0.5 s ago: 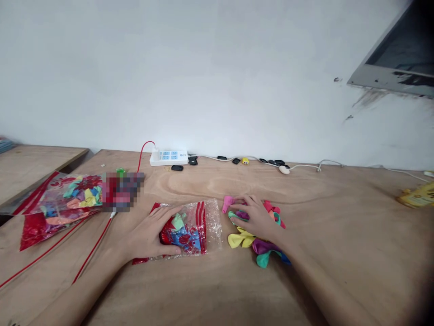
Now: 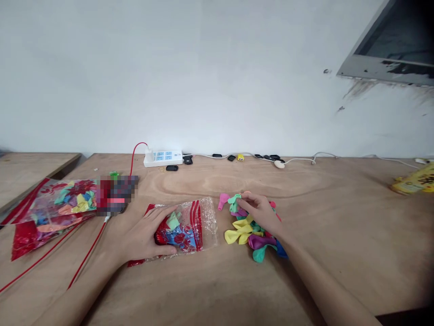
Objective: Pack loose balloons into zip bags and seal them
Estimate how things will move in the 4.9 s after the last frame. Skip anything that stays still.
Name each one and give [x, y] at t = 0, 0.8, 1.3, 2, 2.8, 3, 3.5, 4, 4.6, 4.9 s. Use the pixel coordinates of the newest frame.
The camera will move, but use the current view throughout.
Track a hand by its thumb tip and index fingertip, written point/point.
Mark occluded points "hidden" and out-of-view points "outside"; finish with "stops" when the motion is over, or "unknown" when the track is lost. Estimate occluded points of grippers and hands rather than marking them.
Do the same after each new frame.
clear zip bag with red print: [175, 230] [177, 240] [178, 242] [172, 231] stops
pale green balloon: [234, 202] [190, 226] [183, 218] stops
pink balloon: hidden hidden hidden hidden hidden hidden [247, 193] [230, 213] [219, 205] [219, 205]
left hand: [176, 250]/[180, 207] [177, 262]/[183, 214] [178, 268]/[188, 219] [174, 250]/[180, 209] stops
right hand: [236, 200]/[234, 204] [208, 243]/[199, 244] [200, 258]/[192, 258] [245, 206]/[240, 196] [246, 207]/[246, 203] [248, 203]/[249, 205] [250, 191]/[251, 194] [234, 207]/[233, 206] [230, 186]/[228, 180] [222, 200]/[227, 201]

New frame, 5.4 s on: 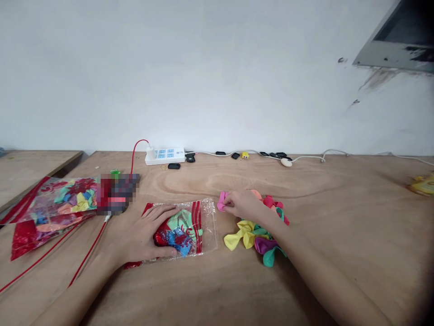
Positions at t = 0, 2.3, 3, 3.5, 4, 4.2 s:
clear zip bag with red print: [175, 231] [179, 233] [173, 222] [160, 205] stops
left hand: [175, 251]/[181, 210] [177, 237]/[179, 212] [164, 214]/[167, 213] [138, 202]/[140, 201] unknown

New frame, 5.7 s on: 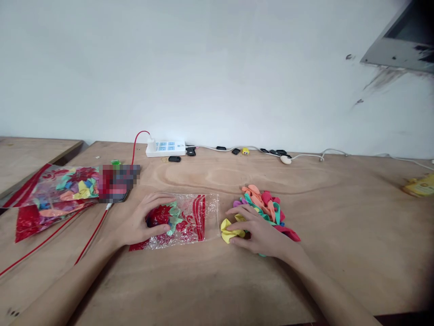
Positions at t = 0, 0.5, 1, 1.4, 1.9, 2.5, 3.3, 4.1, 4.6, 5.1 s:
bunch of yellow balloons: [231, 230] [237, 217] [178, 211] [182, 214] stops
yellow balloon: [241, 218] [241, 218] [241, 218] [241, 218] [241, 218] [237, 205] [225, 216] stops
turquoise balloon: hidden hidden hidden hidden hidden hidden [252, 207] [236, 191] [198, 210] [177, 217]
left hand: [170, 225]/[176, 201] [172, 226]/[177, 202] [173, 230]/[179, 202] [173, 230]/[179, 203] [172, 229]/[178, 203] [172, 231]/[179, 204] [171, 230]/[178, 204] [173, 230]/[179, 204] [173, 231]/[181, 204] [175, 239]/[181, 202]
right hand: [232, 241]/[227, 234] [235, 212]/[238, 220] [200, 223]/[194, 227] [244, 204]/[238, 207] [238, 218]/[242, 223] [239, 208]/[236, 206] [259, 211]/[258, 213] [252, 198]/[246, 189] [205, 229]/[192, 218] [209, 225]/[197, 228]

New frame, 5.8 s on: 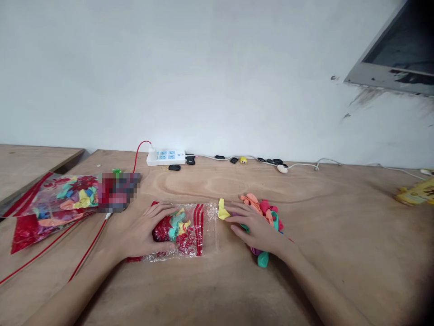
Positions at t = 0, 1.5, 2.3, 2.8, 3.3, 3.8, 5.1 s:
yellow balloon: [222, 211] [222, 211] [222, 211] [221, 209] [206, 225] hidden hidden
purple balloon: hidden [229, 214] [225, 213] [223, 213] [199, 220] [190, 220] [190, 220]
right hand: [234, 226]/[222, 222] [229, 205]/[231, 219] [229, 214]/[221, 207] [227, 226]/[219, 222] [206, 227]/[197, 215] [222, 198]/[205, 204] [246, 205]/[252, 214]

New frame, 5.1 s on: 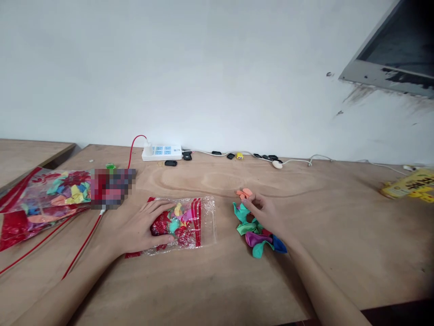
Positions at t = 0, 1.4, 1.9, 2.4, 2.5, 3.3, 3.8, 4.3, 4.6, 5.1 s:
turquoise balloon: [241, 213] [229, 219] [229, 219] [230, 220] [230, 220] [231, 232] [235, 214] [186, 222] [187, 216] [187, 217]
right hand: [242, 199]/[248, 208] [242, 212]/[240, 214] [236, 212]/[228, 207] [234, 209]/[235, 212] [236, 208]/[236, 212] [235, 233]/[231, 227] [231, 216]/[233, 216] [196, 231]/[188, 228] [196, 236]/[189, 230] [182, 242]/[171, 237]

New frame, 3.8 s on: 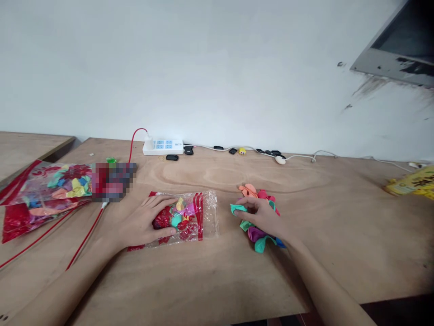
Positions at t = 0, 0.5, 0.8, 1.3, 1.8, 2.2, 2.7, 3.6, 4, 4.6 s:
turquoise balloon: [237, 209] [189, 216] stops
peach balloon: hidden hidden hidden [248, 190] [247, 189] [254, 185] [227, 205] [227, 205] [226, 207] [220, 204]
peach balloon: hidden hidden hidden hidden hidden [245, 191] [242, 191] [231, 197] [227, 195] [223, 195]
right hand: [234, 211]/[236, 212] [199, 225]/[191, 223] [199, 231]/[191, 224] [184, 236]/[173, 231] [247, 188]/[248, 188] [253, 178]/[249, 184] [247, 189]/[248, 188] [233, 191]/[230, 198] [228, 203]/[225, 204] [220, 214]/[217, 216]

